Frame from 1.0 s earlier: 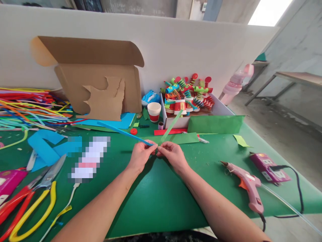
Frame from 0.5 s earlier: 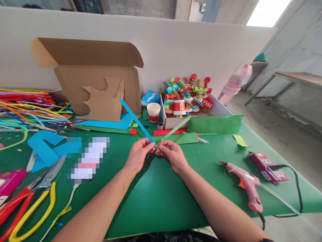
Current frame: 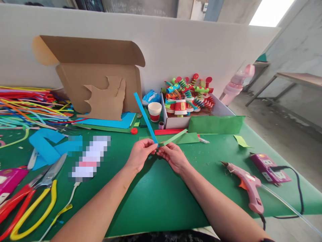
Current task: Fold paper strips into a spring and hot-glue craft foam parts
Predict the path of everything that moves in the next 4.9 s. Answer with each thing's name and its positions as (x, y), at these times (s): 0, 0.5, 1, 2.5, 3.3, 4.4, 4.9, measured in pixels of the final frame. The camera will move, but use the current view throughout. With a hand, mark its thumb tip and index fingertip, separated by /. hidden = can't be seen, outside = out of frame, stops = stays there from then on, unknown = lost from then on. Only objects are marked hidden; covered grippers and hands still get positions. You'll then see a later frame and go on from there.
blue paper strip: (146, 118) (145, 119) (147, 120) (165, 121) (167, 125) (168, 125) (164, 122)
green paper strip: (173, 138) (176, 144) (183, 177) (126, 161) (129, 135) (127, 137) (125, 139)

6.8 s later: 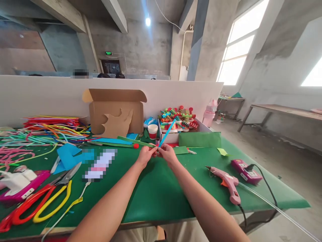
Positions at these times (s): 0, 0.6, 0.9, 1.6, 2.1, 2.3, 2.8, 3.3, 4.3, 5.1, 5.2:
blue paper strip: (168, 133) (162, 129) (162, 131) (169, 137) (175, 140) (175, 142) (177, 144) (177, 142) (137, 160) (135, 146) (135, 147)
green paper strip: (137, 142) (132, 142) (133, 143) (142, 131) (151, 135) (151, 135) (150, 135) (152, 135) (150, 135) (157, 142) (156, 142)
left hand: (162, 146)/(158, 150) (158, 145)/(155, 149) (157, 145)/(155, 149) (156, 144)/(152, 148) (156, 145)/(154, 147) stops

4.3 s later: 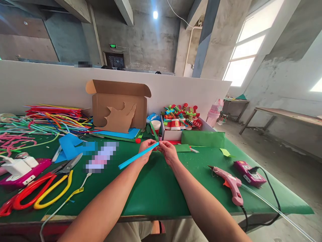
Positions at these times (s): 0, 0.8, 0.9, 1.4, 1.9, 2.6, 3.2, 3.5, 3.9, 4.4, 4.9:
blue paper strip: (139, 155) (138, 141) (138, 142) (137, 144) (148, 126) (149, 125) (147, 122) (153, 124) (154, 125) (155, 124) (152, 125)
green paper strip: (154, 131) (160, 139) (159, 139) (159, 140) (162, 143) (169, 139) (171, 135) (173, 142) (173, 144) (178, 149) (142, 160)
right hand: (159, 141)/(160, 143) (160, 140)/(160, 142) (159, 140)/(160, 142) (157, 142)/(160, 144) (159, 142)/(161, 144) (179, 132)/(179, 135) (167, 138)/(168, 141) (158, 145)/(161, 145) (158, 145)/(160, 146) (158, 144)/(161, 143) (159, 142)/(159, 144)

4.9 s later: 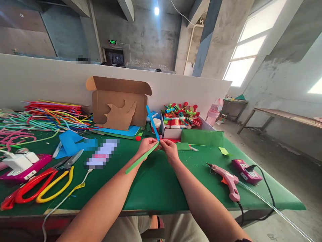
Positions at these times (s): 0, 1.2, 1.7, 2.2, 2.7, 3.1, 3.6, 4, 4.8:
blue paper strip: (153, 123) (167, 122) (166, 123) (172, 126) (177, 130) (181, 137) (181, 143) (174, 136) (175, 143)
green paper strip: (142, 157) (138, 142) (136, 139) (141, 132) (149, 128) (153, 124) (156, 125) (152, 124) (156, 123)
right hand: (159, 140)/(159, 141) (159, 140)/(161, 142) (159, 140)/(159, 142) (157, 142)/(160, 142) (159, 141)/(162, 143) (159, 140)/(161, 142) (158, 141)/(160, 142) (180, 131)/(179, 137) (160, 141)/(162, 141)

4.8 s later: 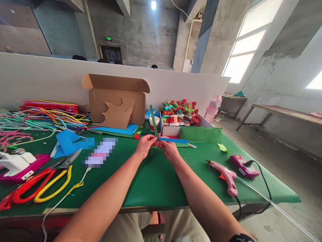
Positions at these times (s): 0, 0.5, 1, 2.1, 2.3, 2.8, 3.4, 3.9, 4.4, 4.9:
blue paper strip: (174, 141) (141, 150) (142, 151) (138, 131) (136, 133) (137, 131) (144, 126) (150, 123) (152, 120) (153, 120)
green paper strip: (154, 121) (154, 121) (153, 122) (167, 121) (167, 122) (167, 121) (170, 124) (175, 131) (171, 135) (138, 147)

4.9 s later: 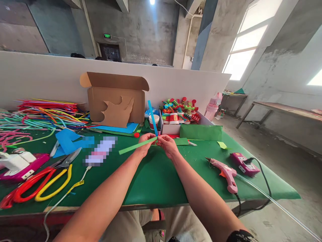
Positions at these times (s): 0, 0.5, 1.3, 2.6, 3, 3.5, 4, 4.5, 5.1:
blue paper strip: (153, 118) (156, 118) (171, 126) (176, 129) (176, 131) (152, 145) (141, 146) (141, 145) (147, 156)
green paper strip: (138, 145) (140, 146) (141, 127) (150, 120) (152, 119) (153, 119) (152, 120) (153, 121) (140, 131)

